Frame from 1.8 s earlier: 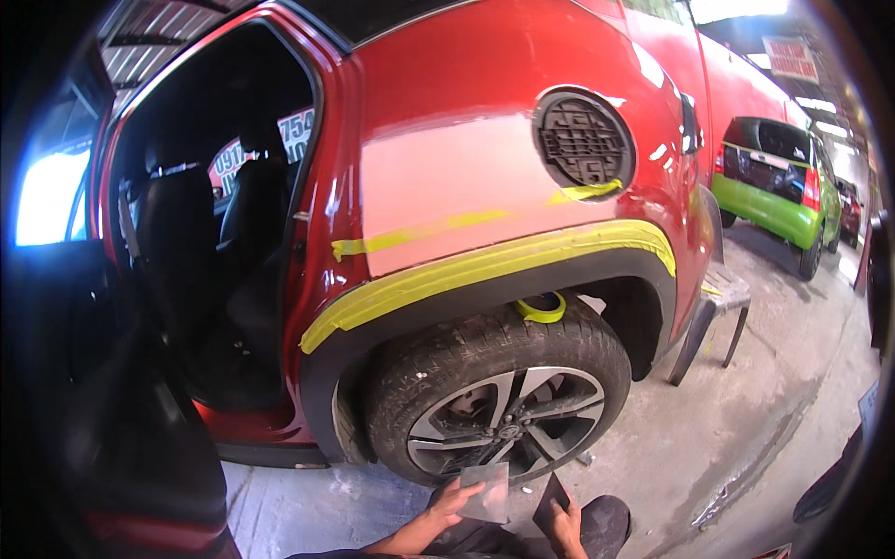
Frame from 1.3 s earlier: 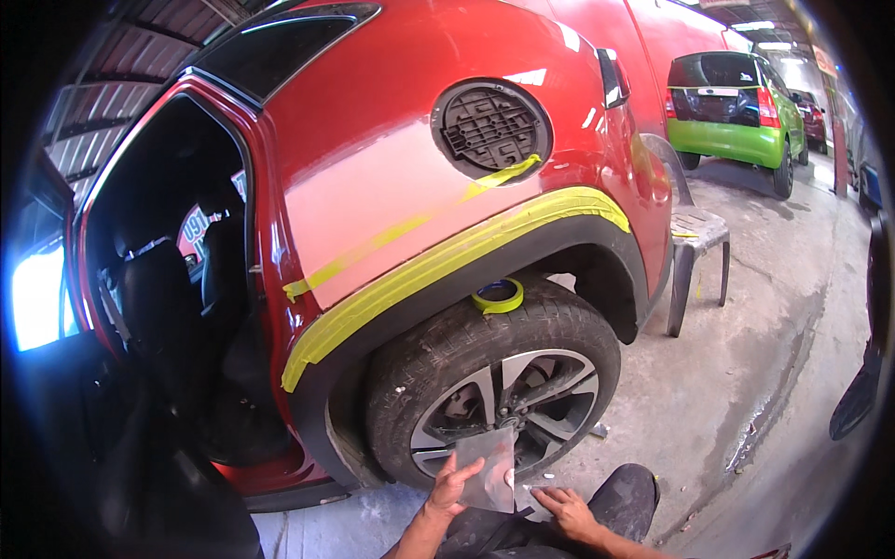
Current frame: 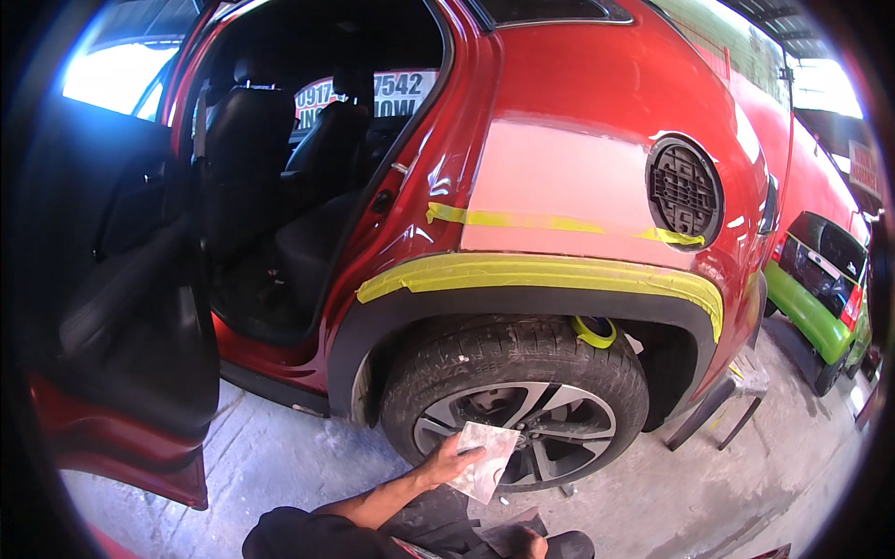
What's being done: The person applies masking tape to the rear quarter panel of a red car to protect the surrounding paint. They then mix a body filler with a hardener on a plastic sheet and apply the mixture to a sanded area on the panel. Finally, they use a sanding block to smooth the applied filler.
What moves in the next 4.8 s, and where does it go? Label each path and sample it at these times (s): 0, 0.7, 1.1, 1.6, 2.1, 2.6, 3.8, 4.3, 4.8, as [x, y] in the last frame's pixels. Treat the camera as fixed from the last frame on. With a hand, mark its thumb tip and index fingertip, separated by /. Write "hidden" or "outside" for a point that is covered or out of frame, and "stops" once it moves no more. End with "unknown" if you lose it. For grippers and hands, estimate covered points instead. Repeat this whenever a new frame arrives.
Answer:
metal mixing plate with filler dab: [482, 461] [486, 460] [462, 520] [468, 522] [468, 522] [467, 522] [489, 470] [533, 447] [574, 482]
metal spreader with black grip: [520, 528] [620, 470] [554, 187] [530, 177] [533, 167] [520, 199] [491, 533] [492, 515] [521, 525]
left hand: [482, 450]/[488, 442] [479, 448]/[488, 435] [464, 508]/[470, 507] [469, 512]/[478, 512] [469, 513]/[477, 513] [469, 514]/[477, 514] [488, 457]/[496, 446] [510, 452]/[506, 435] [525, 467]/[553, 462]
right hand: [520, 528]/[528, 518] [633, 476]/[654, 461] [566, 204]/[609, 173] [537, 184]/[573, 149] [539, 181]/[575, 146] [533, 208]/[566, 171] [511, 541]/[504, 517] [508, 513]/[513, 501] [545, 512]/[543, 509]

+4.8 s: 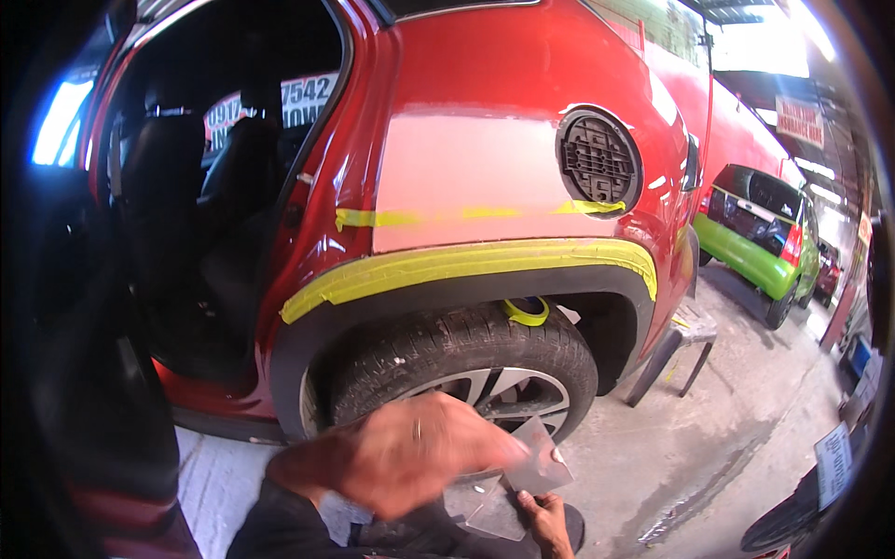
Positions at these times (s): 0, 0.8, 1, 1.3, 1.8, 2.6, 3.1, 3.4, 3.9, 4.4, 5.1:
metal mixing plate with filler dab: [538, 458] [523, 460] [496, 461] [479, 468] [436, 453] [449, 459] [498, 464] [550, 435] [585, 447] [638, 411] [729, 326]
metal spreader with black grip: [499, 511] [494, 511] [475, 520] [464, 518] [493, 505] [466, 501] [499, 517] [570, 520] [636, 508] [685, 361] [745, 250]
left hand: [474, 466]/[500, 455] [450, 437]/[450, 409] [473, 480]/[468, 456] [462, 473]/[465, 463] [429, 444]/[438, 434] [450, 462]/[452, 461] [494, 461]/[498, 446] [556, 433]/[564, 416] [572, 460]/[589, 444] [626, 323]/[624, 314] [731, 301]/[698, 306]
right hand: [518, 494]/[516, 491] [510, 489]/[506, 484] [488, 498]/[485, 485] [471, 513]/[468, 496] [506, 495]/[507, 486] [476, 522]/[461, 482] [506, 528]/[516, 493] [556, 519]/[576, 494] [646, 492]/[639, 495] [681, 351]/[656, 350] [762, 283]/[748, 245]

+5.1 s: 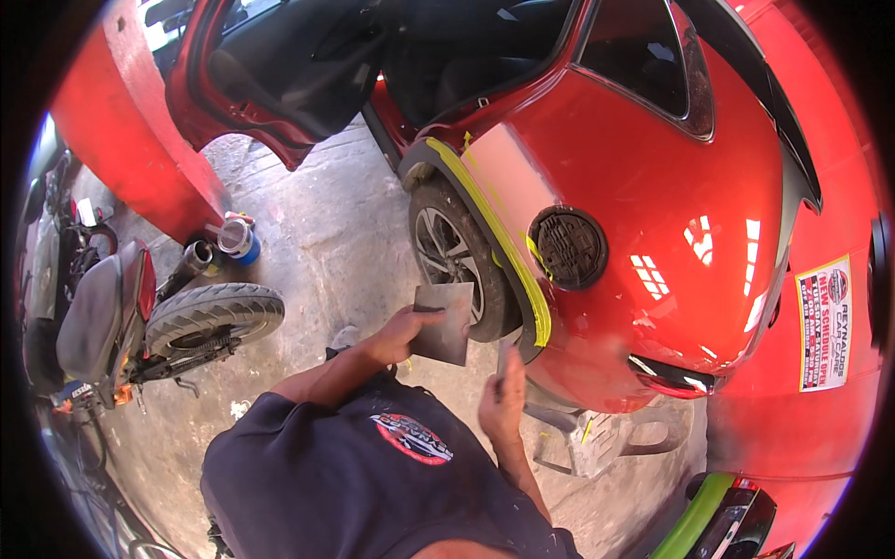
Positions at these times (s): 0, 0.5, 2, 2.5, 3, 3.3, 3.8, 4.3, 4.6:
metal mixing plate with filler dab: [442, 323] [456, 347] [436, 331] [443, 342] [441, 309] [478, 187] [493, 154] stops
metal spreader with black grip: [503, 361] [495, 402] [504, 413] [488, 418] [493, 403] [497, 347] [489, 268] stops
left hand: [450, 319]/[460, 312] [451, 345]/[466, 327] [434, 320]/[437, 304] [441, 329]/[444, 311] [439, 294]/[440, 282] [474, 168]/[481, 158] [498, 136]/[507, 138] stops
right hand: [486, 380]/[498, 354] [491, 411]/[493, 387] [496, 425]/[514, 401] [484, 427]/[494, 411] [493, 411]/[504, 396] [507, 354]/[516, 353] [501, 276]/[506, 281] stops

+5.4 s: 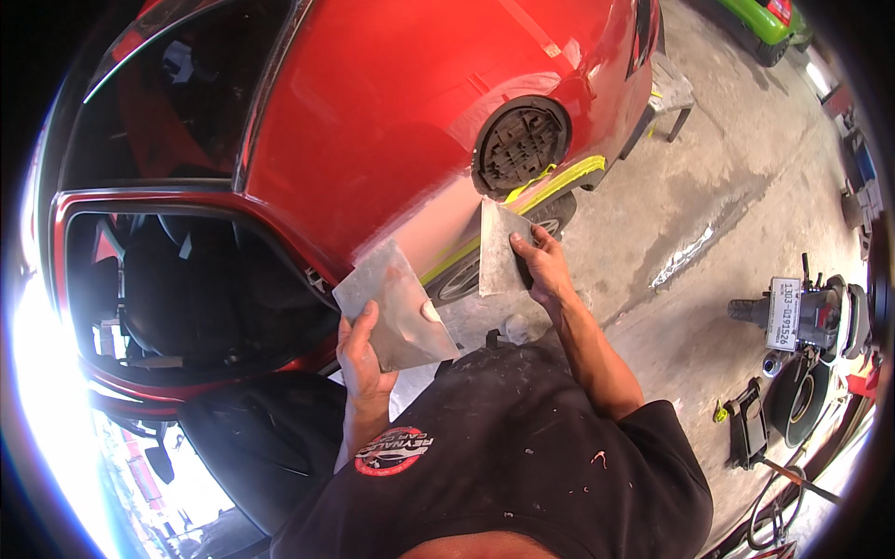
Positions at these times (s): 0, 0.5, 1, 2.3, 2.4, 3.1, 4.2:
metal mixing plate with filler dab: [394, 307] [403, 309] [461, 304] [635, 272] [636, 267] [697, 175] [702, 186]
metal spreader with black grip: [505, 249] [529, 245] [526, 314] [693, 292] [701, 286] [725, 256] [756, 192]
left hand: [372, 306]/[369, 280] [377, 305]/[378, 282] [437, 289]/[446, 267] [626, 244]/[625, 219] [629, 238]/[626, 211] [689, 157]/[680, 142] [699, 176]/[683, 164]
right hand: [511, 236]/[510, 225] [542, 233]/[535, 218] [546, 354]/[518, 322] [692, 277]/[687, 247] [702, 265]/[699, 236] [734, 240]/[734, 208] [777, 205]/[756, 182]

